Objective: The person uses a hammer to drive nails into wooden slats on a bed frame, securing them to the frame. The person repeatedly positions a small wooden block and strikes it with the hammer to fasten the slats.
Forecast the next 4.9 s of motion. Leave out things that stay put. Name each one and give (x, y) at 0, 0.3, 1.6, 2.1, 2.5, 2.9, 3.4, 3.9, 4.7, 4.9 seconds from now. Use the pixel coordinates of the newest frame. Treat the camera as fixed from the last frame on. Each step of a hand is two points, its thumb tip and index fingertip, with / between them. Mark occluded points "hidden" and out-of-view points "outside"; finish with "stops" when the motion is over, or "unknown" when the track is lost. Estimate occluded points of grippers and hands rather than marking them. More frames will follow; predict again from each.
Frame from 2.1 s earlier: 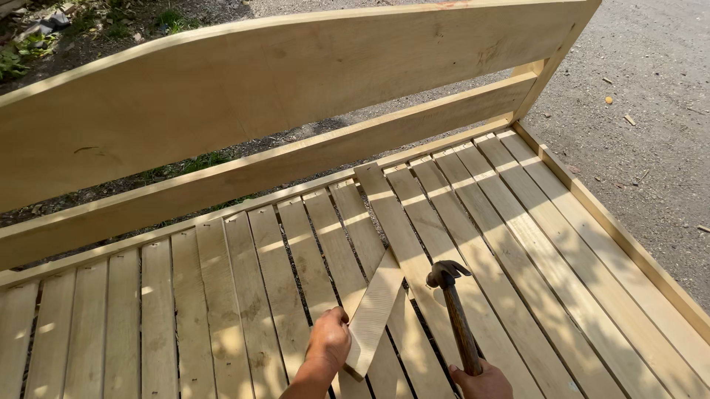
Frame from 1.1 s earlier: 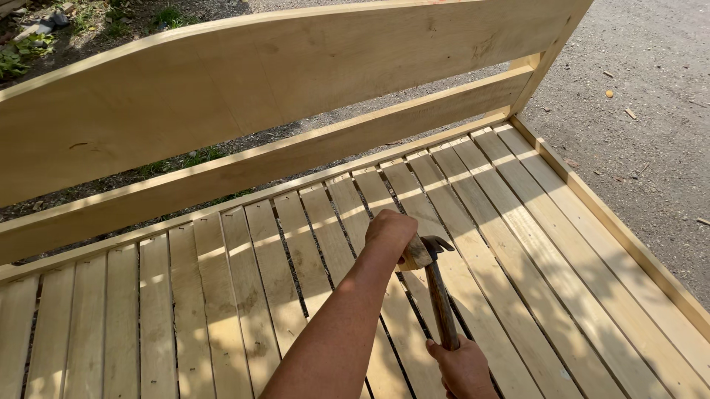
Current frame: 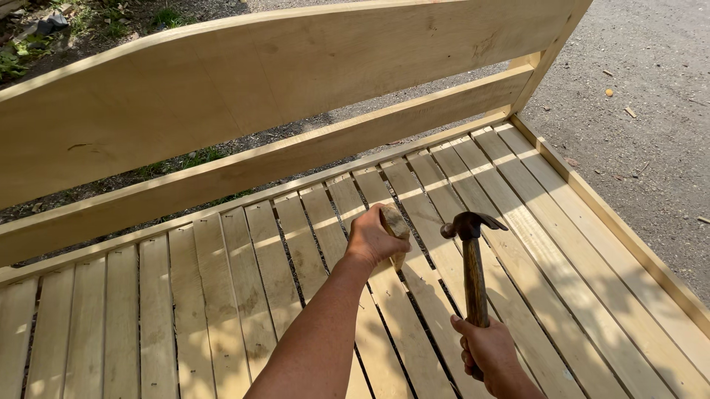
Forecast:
claw hammer with wooden handle: (473, 264) (480, 276) (458, 258) (447, 257) (461, 265) (446, 259) (436, 248) (440, 245) (438, 253) (441, 239)
pointed wooden block: (395, 233) (380, 236) (395, 215) (371, 234) (403, 213) (398, 215) (395, 224) (404, 229) stops
left hand: (412, 249)/(395, 215) (397, 254)/(379, 219) (412, 223)/(387, 209) (380, 235)/(360, 221) (414, 225)/(383, 207) (418, 223)/(388, 214) (417, 244)/(392, 216) stops
right hand: (453, 320)/(468, 332) (460, 332)/(474, 343) (444, 313)/(456, 322) (439, 310)/(449, 316) (451, 319)/(460, 327) (442, 317)/(452, 315) (436, 305)/(449, 316) (438, 304)/(452, 317) (437, 310)/(450, 321) (445, 303)/(461, 321)

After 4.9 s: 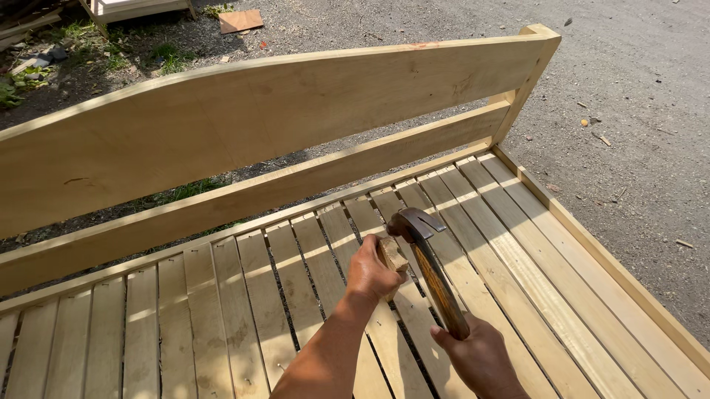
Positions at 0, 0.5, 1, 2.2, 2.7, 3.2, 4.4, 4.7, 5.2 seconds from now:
claw hammer with wooden handle: (429, 266) (429, 266) (433, 270) (463, 294) (474, 322) (481, 313) (466, 295) (471, 288) (448, 296)
pointed wooden block: (392, 258) (390, 264) (392, 267) (402, 270) (441, 271) (403, 293) (400, 300) (399, 291) (424, 273)
pale wooden slat: (383, 327) (383, 327) (383, 327) (383, 327) (367, 296) (369, 298) (365, 309) (358, 290) (389, 339)
left hand: (407, 274)/(385, 246) (403, 275)/(383, 254) (405, 280)/(385, 258) (402, 286)/(390, 257) (427, 277)/(423, 259) (453, 315)/(452, 256) (454, 360)/(460, 340) (447, 317)/(467, 302) (425, 296)/(429, 250)
right hand: (435, 330)/(452, 349) (438, 333)/(459, 349) (445, 336)/(457, 349) (449, 352)/(459, 361) (458, 382)/(469, 388) (463, 375)/(478, 382) (453, 360)/(462, 366) (458, 356)/(467, 360) (434, 363)/(446, 366)

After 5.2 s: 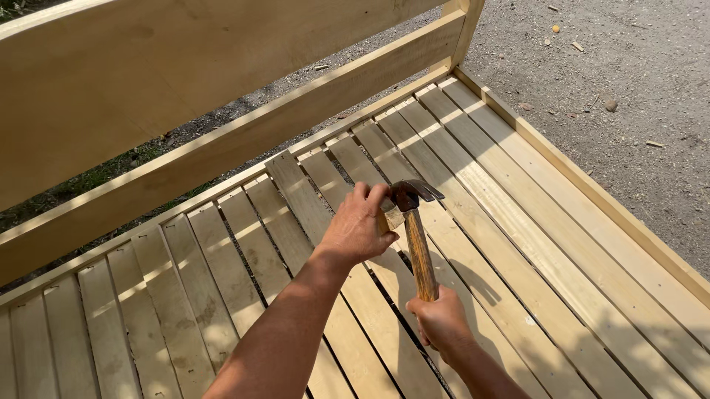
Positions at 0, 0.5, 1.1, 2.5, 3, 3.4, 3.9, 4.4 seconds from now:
claw hammer with wooden handle: (416, 235) (421, 199) (394, 221) (399, 241) (399, 238) (437, 229) (429, 252) (425, 271)
pointed wooden block: (387, 217) (366, 210) (352, 214) (351, 226) (354, 227) (373, 223) (357, 240) (342, 255)
pale wooden slat: (397, 282) (397, 282) (397, 282) (397, 282) (397, 282) (397, 282) (397, 282) (358, 248)
left hand: (391, 240)/(389, 192) (374, 223)/(357, 198) (364, 218)/(346, 205) (364, 225)/(349, 212) (366, 232)/(349, 214) (378, 230)/(364, 191) (378, 227)/(370, 220) (317, 280)/(327, 259)
right hand: (408, 302)/(419, 302) (410, 270)/(423, 281) (410, 289)/(425, 296) (421, 306)/(423, 298) (418, 308)/(422, 300) (434, 297)/(443, 300) (431, 313)/(442, 313) (429, 329)/(439, 320)

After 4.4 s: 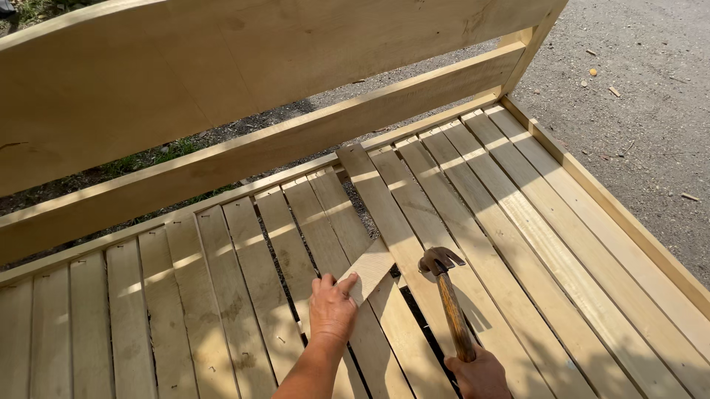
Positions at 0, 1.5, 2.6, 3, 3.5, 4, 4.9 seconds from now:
claw hammer with wooden handle: (448, 297) (465, 308) (460, 298) (478, 257) (459, 284) (451, 296) (448, 305)
pointed wooden block: (369, 269) hidden hidden hidden hidden (380, 255) (405, 242)
pale wooden slat: (413, 263) (423, 275) stops
pale wooden slat: (387, 305) (387, 305) (387, 305) (387, 305) (387, 305) (387, 305) (358, 251)
left hand: (341, 292)/(353, 271) (384, 261)/(381, 249) (386, 265)/(378, 249) (387, 261)/(381, 247) (397, 253)/(392, 243) (399, 258)/(396, 243) (424, 258)/(414, 233)
right hand: (448, 359)/(458, 351) (450, 358)/(466, 348) (449, 344)/(456, 341) (458, 311)/(468, 326) (455, 337)/(466, 340) (457, 355)/(468, 360) (461, 360)/(460, 346)

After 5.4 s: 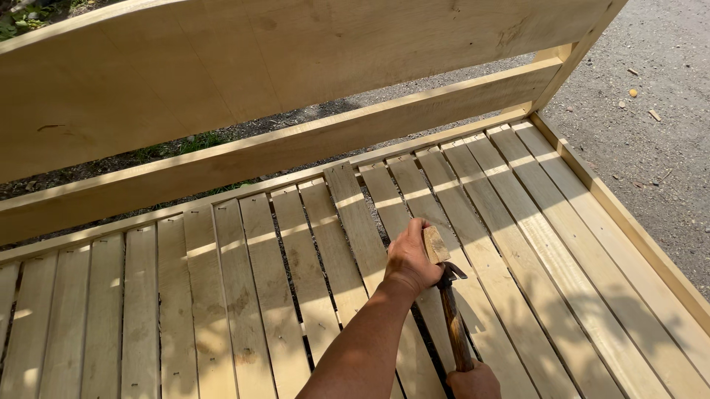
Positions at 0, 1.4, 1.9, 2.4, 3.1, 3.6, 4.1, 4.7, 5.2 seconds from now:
claw hammer with wooden handle: (450, 310) (432, 283) (435, 293) (438, 295) (419, 284) (397, 258) (396, 262) (411, 262) (429, 240)
pointed wooden block: (435, 246) (428, 194) (367, 229) (356, 248) (351, 247) (357, 250) (364, 255) (374, 251) (375, 249)
pale wooden slat: (372, 255) (337, 343) stops
left hand: (445, 260)/(426, 227) (444, 208)/(423, 161) (386, 236)/(367, 193) (370, 261)/(350, 219) (355, 228)/(331, 215) (378, 259)/(354, 224) (384, 269)/(360, 232) (393, 267)/(368, 234) (395, 267)/(369, 234)
right hand: (451, 375)/(455, 370) (433, 346)/(441, 347) (438, 357)/(448, 356) (437, 355)/(445, 357) (428, 350)/(445, 352) (410, 327)/(422, 334) (416, 330)/(428, 335) (422, 331)/(434, 333) (424, 315)/(440, 333)

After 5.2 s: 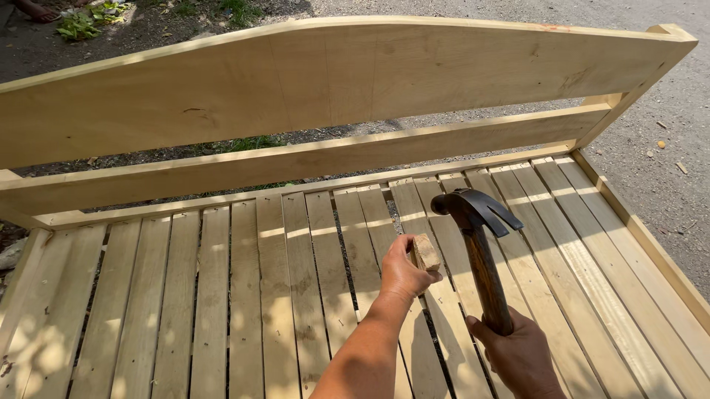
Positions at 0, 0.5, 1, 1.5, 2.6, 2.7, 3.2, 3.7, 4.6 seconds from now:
claw hammer with wooden handle: (479, 253) (457, 270) (462, 266) (457, 289) (440, 269) (443, 258) (493, 240) (459, 283) (457, 300)
pointed wooden block: (424, 256) (421, 263) (420, 268) (420, 270) (424, 274) (423, 275) (422, 271) (420, 269) (417, 275)
left hand: (443, 274)/(419, 242) (437, 283)/(417, 250) (436, 290)/(414, 255) (436, 293)/(415, 257) (438, 293)/(419, 258) (438, 295)/(420, 260) (439, 296)/(417, 257) (435, 295)/(415, 255) (434, 299)/(412, 258)
right hand: (470, 321)/(484, 339) (473, 335)/(488, 347) (464, 329)/(477, 338) (462, 335)/(474, 333) (451, 319)/(463, 317) (450, 319)/(461, 317) (464, 317)/(478, 327) (456, 339)/(461, 333) (461, 357)/(468, 355)

